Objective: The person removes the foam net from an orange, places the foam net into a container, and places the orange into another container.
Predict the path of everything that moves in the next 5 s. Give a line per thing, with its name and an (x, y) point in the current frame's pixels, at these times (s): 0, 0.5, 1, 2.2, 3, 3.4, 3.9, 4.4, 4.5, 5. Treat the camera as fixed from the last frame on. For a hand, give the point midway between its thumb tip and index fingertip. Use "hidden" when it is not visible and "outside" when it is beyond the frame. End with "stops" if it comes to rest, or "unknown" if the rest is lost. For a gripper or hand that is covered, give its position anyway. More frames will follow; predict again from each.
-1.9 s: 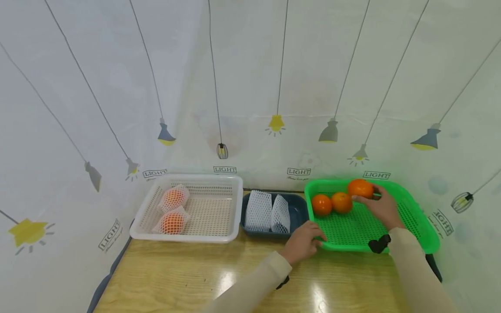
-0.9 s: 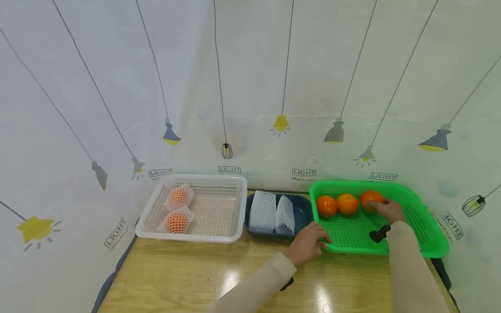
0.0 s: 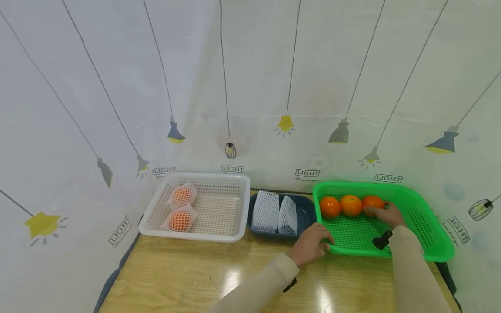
left hand: (328, 240) (329, 240) (329, 241) (310, 229) (263, 201) (241, 190) (214, 179) (199, 181) (198, 183) (191, 196)
right hand: (371, 202) (371, 197) (367, 195) (345, 208) (324, 233) (322, 237) stops

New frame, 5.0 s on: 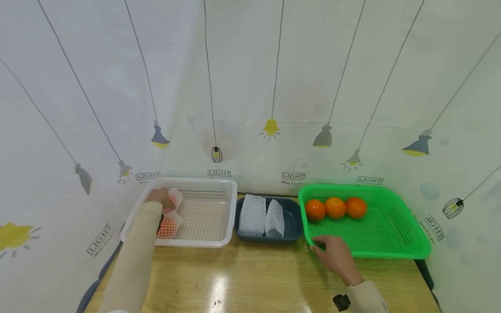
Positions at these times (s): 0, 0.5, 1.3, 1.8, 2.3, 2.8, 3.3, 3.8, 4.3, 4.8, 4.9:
orange: (171, 199) (172, 200) (170, 194) (173, 190) (188, 191) (206, 193) (227, 201) (242, 212) (255, 225) (263, 241) (265, 243)
white foam net: (175, 198) (175, 199) (173, 194) (175, 191) (189, 193) (206, 194) (227, 203) (240, 214) (252, 228) (260, 244) (263, 245)
left hand: (176, 201) (175, 199) (175, 191) (180, 187) (193, 186) (210, 189) (229, 196) (242, 206) (254, 220) (261, 234) (262, 236)
right hand: (308, 240) (308, 239) (308, 240) (307, 240) (308, 240) (308, 239) (308, 239) (308, 239) (302, 231) (280, 240) (277, 241)

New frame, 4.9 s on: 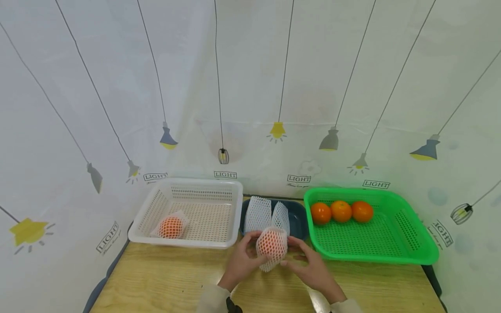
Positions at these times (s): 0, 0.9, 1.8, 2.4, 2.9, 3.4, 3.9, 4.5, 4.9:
orange: (272, 244) (272, 262) (272, 264) (272, 267) (273, 273) stops
white foam net: (272, 246) (272, 264) (272, 265) (273, 266) (273, 269) stops
left hand: (267, 238) (270, 255) (270, 257) (269, 257) (269, 258) (269, 255) (271, 261) stops
right hand: (283, 243) (275, 255) (273, 257) (274, 256) stops

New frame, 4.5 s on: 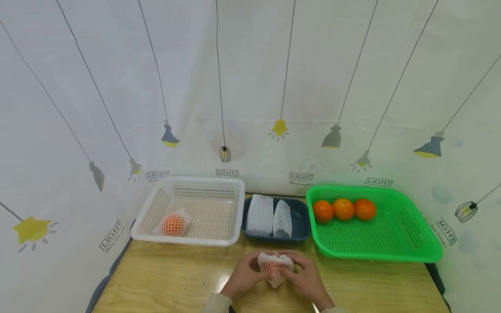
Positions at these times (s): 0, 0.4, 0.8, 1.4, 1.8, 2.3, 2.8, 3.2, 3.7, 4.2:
white foam net: (276, 267) (276, 268) (276, 264) (276, 263) (277, 265) (278, 263) (275, 261) (272, 260) (267, 246) (273, 226)
left hand: (273, 258) (274, 256) (273, 252) (275, 259) (275, 256) (275, 256) (272, 251) (270, 250) (264, 239) (268, 221)

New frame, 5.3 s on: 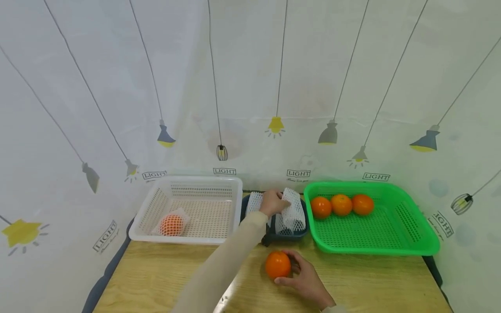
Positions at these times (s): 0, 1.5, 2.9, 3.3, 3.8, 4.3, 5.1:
orange: (278, 265) (289, 254) (359, 205) (372, 198) (388, 198) (387, 205) (384, 208)
left hand: (284, 202) (284, 193) (325, 244) stops
right hand: (277, 257) (289, 247) (355, 201) (369, 194) (385, 194) (383, 203) (382, 208)

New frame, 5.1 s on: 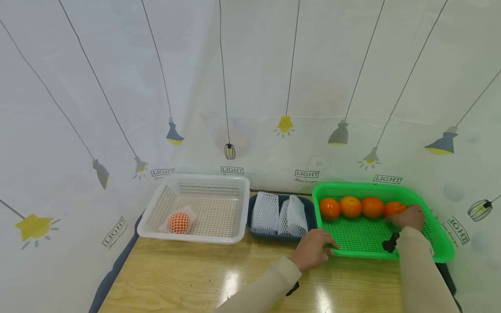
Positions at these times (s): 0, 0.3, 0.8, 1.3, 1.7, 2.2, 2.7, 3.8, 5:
left hand: (332, 245) (332, 245) (332, 245) (332, 245) (333, 245) (332, 245) (319, 235) (248, 192) (190, 217)
right hand: (393, 211) (393, 210) (393, 208) (398, 201) (398, 196) (379, 196) (354, 208) (327, 244) (327, 243)

